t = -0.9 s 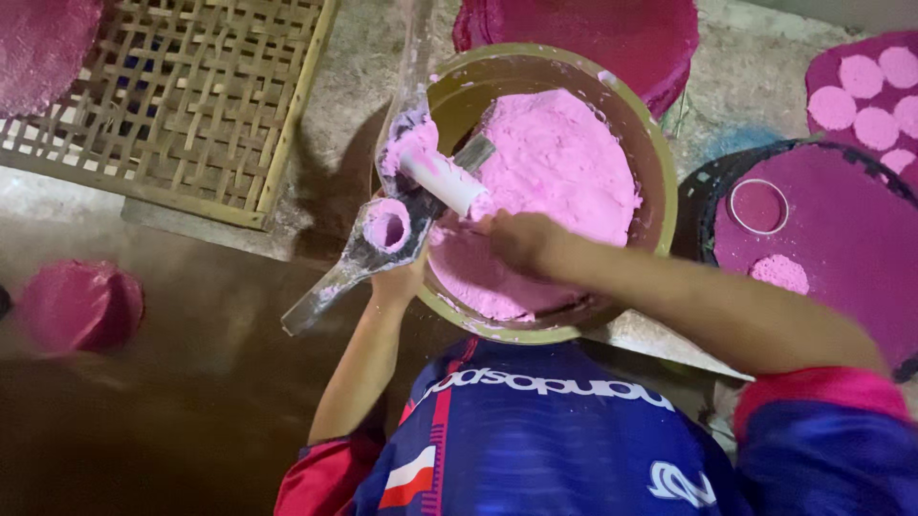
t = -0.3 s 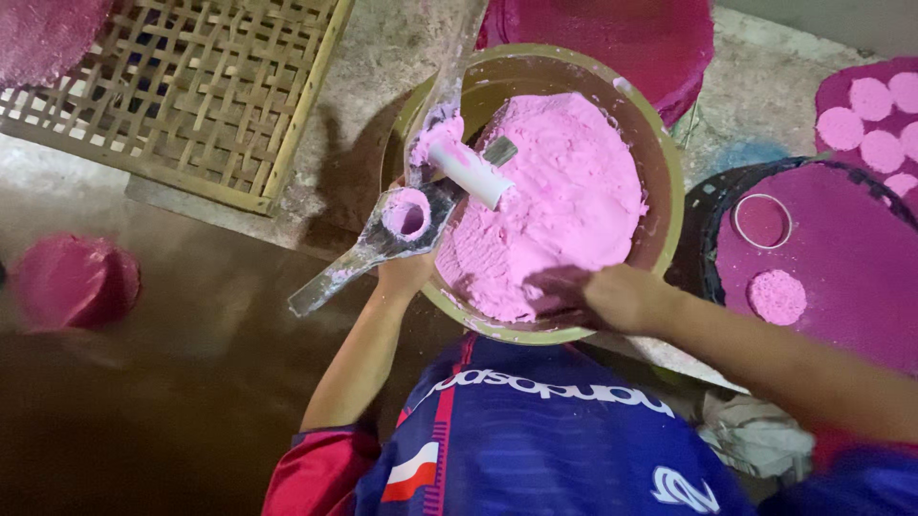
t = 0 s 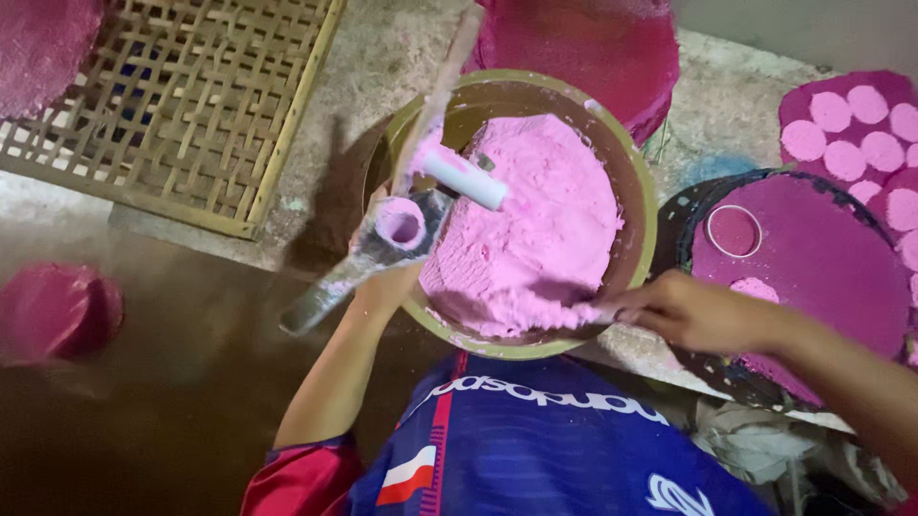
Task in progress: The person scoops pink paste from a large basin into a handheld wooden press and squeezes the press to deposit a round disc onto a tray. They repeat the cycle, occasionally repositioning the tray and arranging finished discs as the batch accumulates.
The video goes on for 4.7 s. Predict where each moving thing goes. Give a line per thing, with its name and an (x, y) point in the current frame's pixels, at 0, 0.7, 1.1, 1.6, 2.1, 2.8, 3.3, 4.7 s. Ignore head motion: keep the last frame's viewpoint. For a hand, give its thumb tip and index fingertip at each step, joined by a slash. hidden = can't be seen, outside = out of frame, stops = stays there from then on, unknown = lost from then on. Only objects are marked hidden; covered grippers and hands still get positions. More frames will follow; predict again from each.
wooden press with brass cylinder: (403, 212) (438, 227) (437, 213) (414, 189) (380, 157) (428, 159) (487, 159) outside
flat metal spatula: (567, 311) (539, 246) (528, 245) (535, 223) (485, 207) (497, 203) (489, 307) (489, 307)
left hand: (434, 217)/(405, 190) (460, 236)/(451, 193) (456, 227)/(442, 178) (445, 201)/(441, 185) (416, 174)/(409, 167) (451, 172)/(414, 118) (468, 228)/(470, 220) (683, 236)/(682, 214)
right hand: (625, 323)/(599, 309) (613, 275)/(588, 238) (614, 292)/(590, 239) (613, 274)/(574, 213) (550, 263)/(521, 211) (525, 232)/(510, 190) (591, 226)/(579, 138) outside/(893, 404)

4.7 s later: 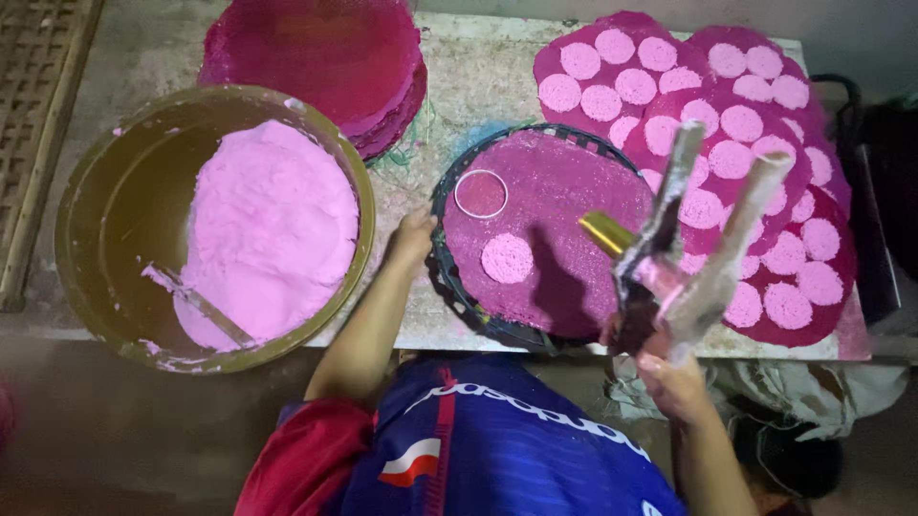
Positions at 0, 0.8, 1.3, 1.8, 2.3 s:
wooden press with brass cylinder: (674, 272) (670, 328) (557, 308) (527, 250) (532, 248)
white ring mold: (480, 193) (496, 267) (496, 271) stops
left hand: (446, 201)/(447, 181) (493, 302)/(484, 227) (453, 196)/(524, 193) (428, 164)/(444, 170) (450, 176)/(460, 181)
right hand: (644, 362)/(625, 313) (623, 405)/(615, 346) (611, 352)/(561, 354) (569, 270)/(576, 331) (563, 263)/(584, 314)

